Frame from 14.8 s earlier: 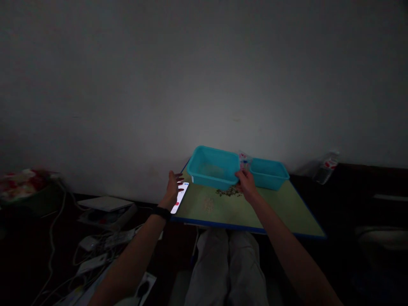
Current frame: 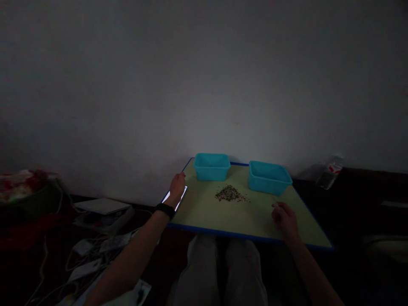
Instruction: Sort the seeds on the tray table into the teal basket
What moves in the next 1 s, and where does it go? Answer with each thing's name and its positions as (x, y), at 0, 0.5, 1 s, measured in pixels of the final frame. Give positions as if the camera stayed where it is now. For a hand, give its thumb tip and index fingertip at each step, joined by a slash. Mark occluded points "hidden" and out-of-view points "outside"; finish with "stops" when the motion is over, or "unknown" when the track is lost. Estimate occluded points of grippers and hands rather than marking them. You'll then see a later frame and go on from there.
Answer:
small clear plastic scraper: hidden (288, 179) (297, 178)
left hand: (187, 175)/(184, 173) (183, 172)/(187, 175) (198, 185)/(200, 187)

